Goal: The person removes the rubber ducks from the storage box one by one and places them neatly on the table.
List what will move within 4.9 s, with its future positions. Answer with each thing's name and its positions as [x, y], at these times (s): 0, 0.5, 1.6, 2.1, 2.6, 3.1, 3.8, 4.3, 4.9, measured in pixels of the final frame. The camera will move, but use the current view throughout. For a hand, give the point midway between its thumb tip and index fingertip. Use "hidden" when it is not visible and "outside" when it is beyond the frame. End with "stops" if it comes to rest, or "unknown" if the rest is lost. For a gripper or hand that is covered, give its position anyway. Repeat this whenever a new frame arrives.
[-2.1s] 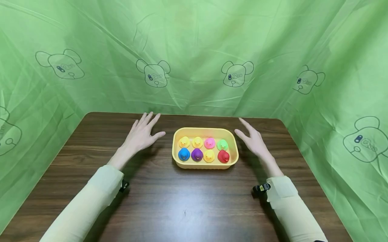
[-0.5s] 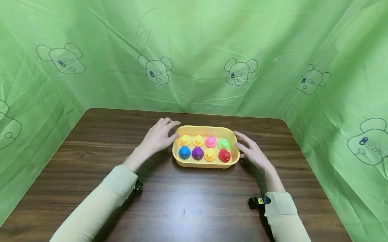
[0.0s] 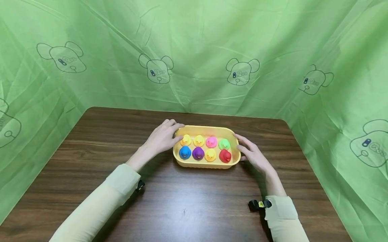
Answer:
yellow rubber duck: [186, 140] [186, 140] [188, 140] [188, 141] [189, 141] [189, 140] [186, 132] [179, 129] [169, 128]
left hand: [182, 132] [186, 135] [189, 140] [186, 140] [187, 140] [190, 140] [187, 133] [180, 129] [170, 127]

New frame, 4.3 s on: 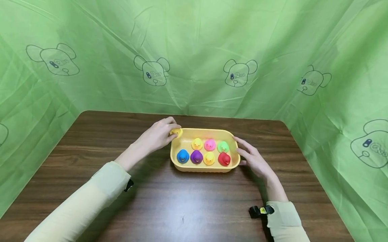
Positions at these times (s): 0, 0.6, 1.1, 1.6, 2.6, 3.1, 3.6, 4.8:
yellow rubber duck: [176, 132] [166, 131] [161, 133] [160, 137] [158, 140] stops
left hand: [178, 132] [167, 130] [161, 132] [160, 135] [158, 138] [158, 139] [160, 136] [176, 127]

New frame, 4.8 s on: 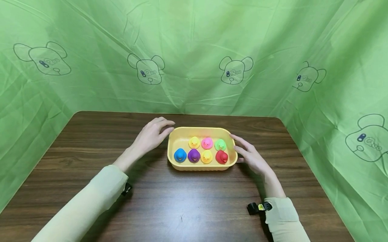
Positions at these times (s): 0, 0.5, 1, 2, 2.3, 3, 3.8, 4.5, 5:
left hand: [172, 126] [184, 130] [193, 135] [196, 140] [196, 142] [195, 143] [197, 140] [197, 137] [195, 134]

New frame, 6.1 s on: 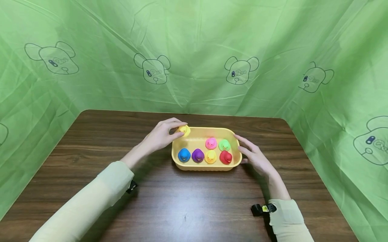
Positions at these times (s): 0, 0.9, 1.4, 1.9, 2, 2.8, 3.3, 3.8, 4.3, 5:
yellow rubber duck: [184, 131] [161, 127] [153, 128] [147, 132] [146, 132] [145, 137] stops
left hand: [184, 129] [159, 125] [151, 127] [145, 130] [144, 130] [143, 135] [143, 137] [143, 137] [143, 135] [143, 123]

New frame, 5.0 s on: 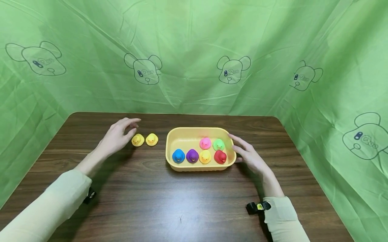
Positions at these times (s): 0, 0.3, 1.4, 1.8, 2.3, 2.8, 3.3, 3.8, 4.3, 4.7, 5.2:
left hand: [135, 125] [142, 125] [177, 131] [190, 135] [200, 134] [207, 133] [207, 137] [207, 139] [208, 142] stops

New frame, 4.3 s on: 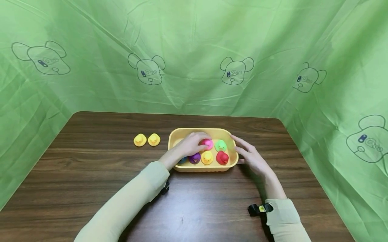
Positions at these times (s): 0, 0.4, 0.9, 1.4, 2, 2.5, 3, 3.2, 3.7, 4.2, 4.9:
pink rubber duck: [208, 145] [208, 145] [208, 144] [208, 144] [208, 142] [208, 143] [201, 139] [196, 137] [184, 134] [172, 132] [147, 129]
left hand: [210, 143] [210, 144] [210, 144] [210, 143] [212, 141] [211, 142] [204, 139] [198, 137] [185, 135] [172, 133] [146, 129]

